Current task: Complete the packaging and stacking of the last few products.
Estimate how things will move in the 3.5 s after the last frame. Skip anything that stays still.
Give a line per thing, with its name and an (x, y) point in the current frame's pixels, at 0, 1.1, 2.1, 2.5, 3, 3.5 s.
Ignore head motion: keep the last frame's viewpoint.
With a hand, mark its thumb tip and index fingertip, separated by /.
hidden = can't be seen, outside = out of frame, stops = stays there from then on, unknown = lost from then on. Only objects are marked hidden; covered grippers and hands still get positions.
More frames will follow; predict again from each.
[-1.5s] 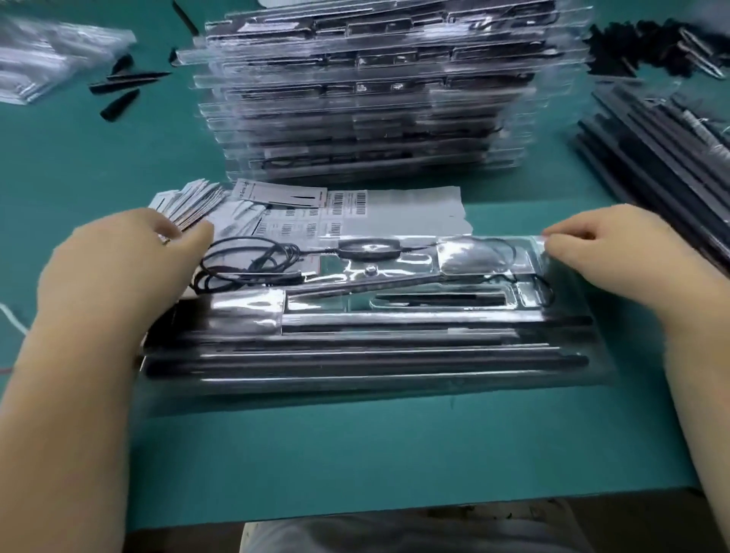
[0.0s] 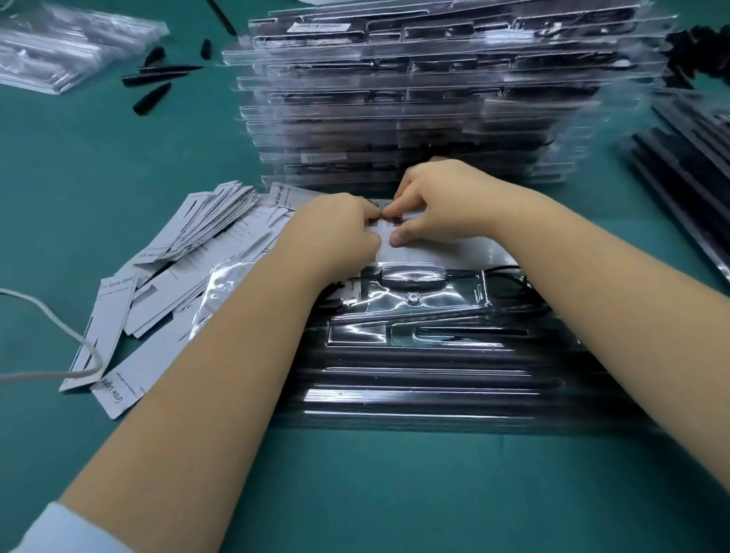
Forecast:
small white barcode sticker: hidden (383, 214) (530, 200) (559, 263) (554, 298) (547, 297)
left hand: (372, 227)/(384, 221) (371, 224)/(376, 215) (507, 193)/(506, 207) (547, 241)/(549, 259) (526, 283)/(501, 285) (537, 282)/(512, 260)
right hand: (380, 232)/(374, 215) (389, 210)/(385, 209) (547, 186)/(559, 205) (563, 253)/(572, 269) (551, 292)/(573, 295) (550, 284)/(549, 282)

